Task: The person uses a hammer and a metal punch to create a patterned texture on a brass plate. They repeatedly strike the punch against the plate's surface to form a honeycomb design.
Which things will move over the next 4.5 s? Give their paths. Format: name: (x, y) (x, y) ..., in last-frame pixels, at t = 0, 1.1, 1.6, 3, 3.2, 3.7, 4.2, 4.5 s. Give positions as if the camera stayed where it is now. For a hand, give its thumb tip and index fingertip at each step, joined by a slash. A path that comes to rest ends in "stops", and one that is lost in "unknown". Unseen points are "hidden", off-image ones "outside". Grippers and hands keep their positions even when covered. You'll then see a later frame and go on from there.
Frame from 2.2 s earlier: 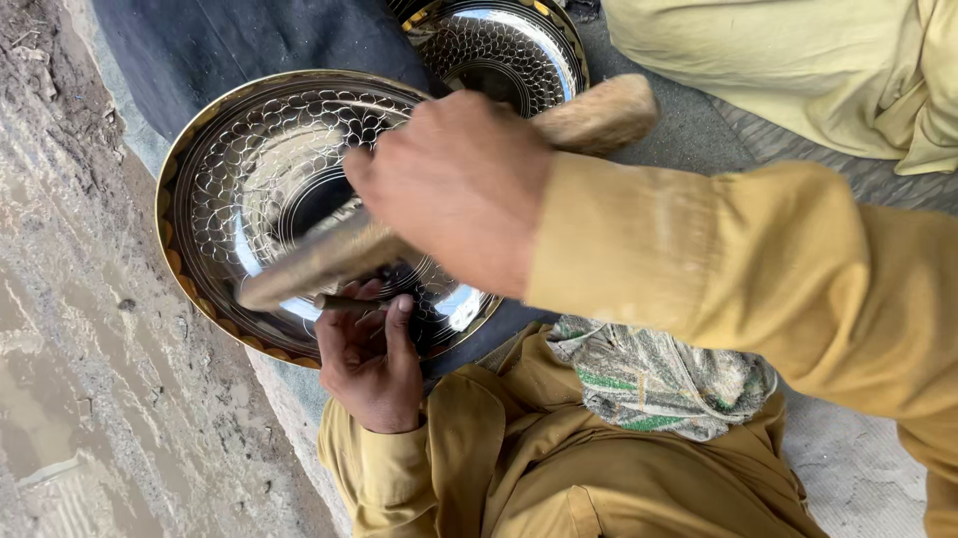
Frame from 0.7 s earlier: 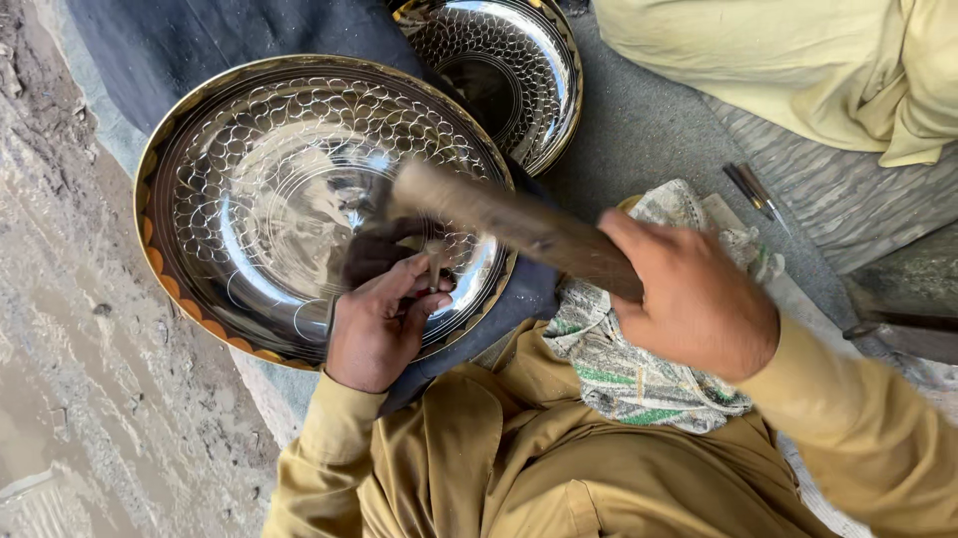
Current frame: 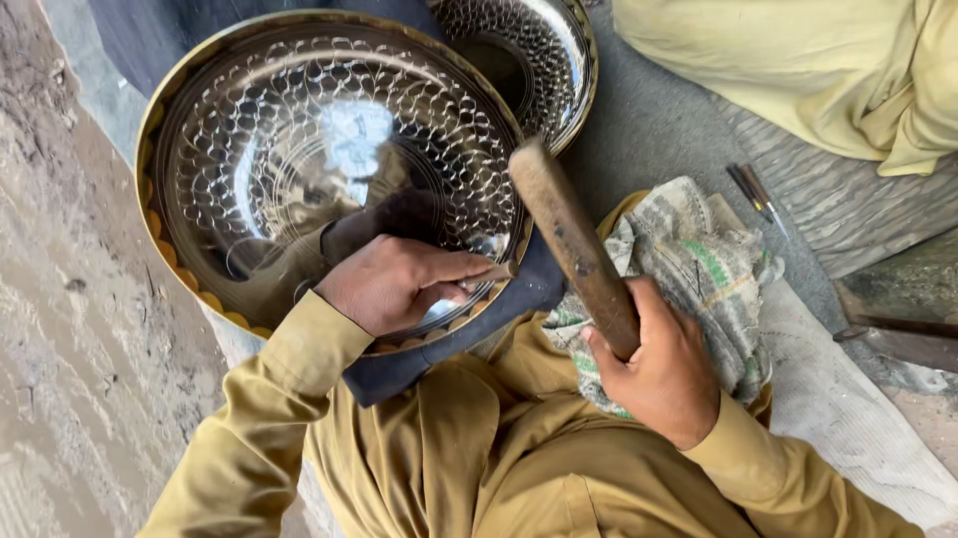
wooden mallet stick: (578, 251) (663, 239) (596, 239) (520, 133) (552, 150) (486, 145) (467, 145) (537, 175)
small metal punch: (485, 275) (318, 309) (453, 262) (374, 286) (387, 281) (397, 263) (342, 256) (426, 268)
large patterned brass plate: (334, 182) (346, 205) (329, 198) (324, 188) (326, 191) (322, 199) stops
left hand: (463, 305)/(494, 268) (368, 335)/(328, 289) (452, 294)/(452, 237) (416, 282)/(383, 281) (425, 282)/(394, 272) (428, 284)/(401, 245) (378, 296)/(354, 267) (431, 304)/(430, 246)
right hand: (586, 332)/(611, 301) (674, 235)/(667, 221) (638, 295)/(646, 249) (462, 192)/(461, 179) (511, 180)/(510, 169) (588, 162)/(553, 119) (511, 224)/(517, 170) (538, 274)/(564, 238)

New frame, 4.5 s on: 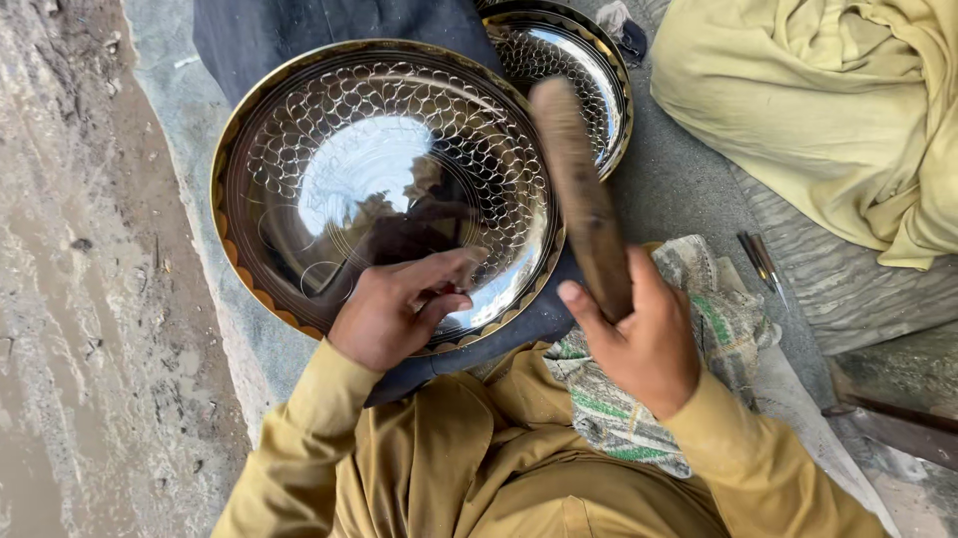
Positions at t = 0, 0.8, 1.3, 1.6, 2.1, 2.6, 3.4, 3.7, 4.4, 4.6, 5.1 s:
wooden mallet stick: (584, 206) (581, 286) (549, 229) (513, 195) (557, 210) (565, 260) (636, 291) (581, 266) (527, 192) (523, 184) (541, 219)
small metal punch: (465, 272) (497, 277) (415, 276) (402, 284) (442, 262) (480, 274) (514, 287) (476, 270) (402, 282) (398, 283) (450, 251)
large patterned brass plate: (388, 197) (404, 189) (404, 191) (401, 190) (401, 185) (405, 182) (398, 195) (399, 187) (393, 189) (391, 189) (399, 187)
left hand: (463, 306)/(473, 253) (477, 300)/(495, 261) (445, 295)/(422, 270) (446, 289)/(416, 288) (459, 289)/(444, 253) (470, 290)/(472, 252) (478, 301)/(520, 267) (470, 291)/(473, 252) (443, 285)/(408, 284) (444, 283)/(408, 282) (466, 279)/(461, 235)
right hand: (569, 297)/(598, 268) (625, 351)/(623, 297) (630, 264)/(595, 222) (578, 214)/(542, 169) (636, 232)/(598, 193) (640, 302)/(617, 253) (628, 354)/(653, 328) (655, 319)/(643, 277) (580, 212)/(545, 159) (551, 196)/(510, 146) (628, 275)/(614, 219)

